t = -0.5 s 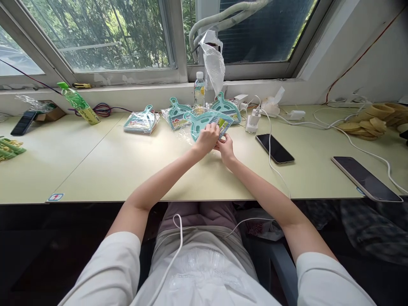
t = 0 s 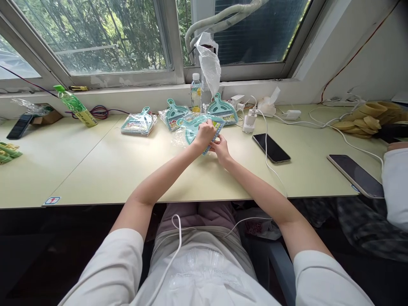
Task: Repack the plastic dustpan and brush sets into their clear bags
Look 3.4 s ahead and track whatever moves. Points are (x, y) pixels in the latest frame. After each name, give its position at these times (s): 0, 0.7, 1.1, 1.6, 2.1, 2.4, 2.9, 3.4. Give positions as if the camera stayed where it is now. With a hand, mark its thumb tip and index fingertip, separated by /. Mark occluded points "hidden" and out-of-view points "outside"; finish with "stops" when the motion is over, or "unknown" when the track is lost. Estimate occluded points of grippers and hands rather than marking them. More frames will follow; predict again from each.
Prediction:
teal dustpan and brush set in clear bag: (205, 130) (211, 123) (217, 120) (213, 122) (203, 130) (203, 132) (208, 136) (209, 135)
left hand: (211, 127)/(214, 128) (197, 125)/(192, 122) (213, 131)/(213, 130) (211, 135)/(209, 131) (190, 138)/(192, 133) (191, 136)/(197, 134) (197, 145)/(199, 141) (202, 140)/(199, 132)
right hand: (205, 140)/(212, 136) (213, 132)/(219, 130) (218, 130)/(224, 128) (215, 130)/(221, 129) (222, 137)/(218, 126) (221, 132)/(217, 134) (224, 131)/(223, 133) (221, 136)/(222, 128)

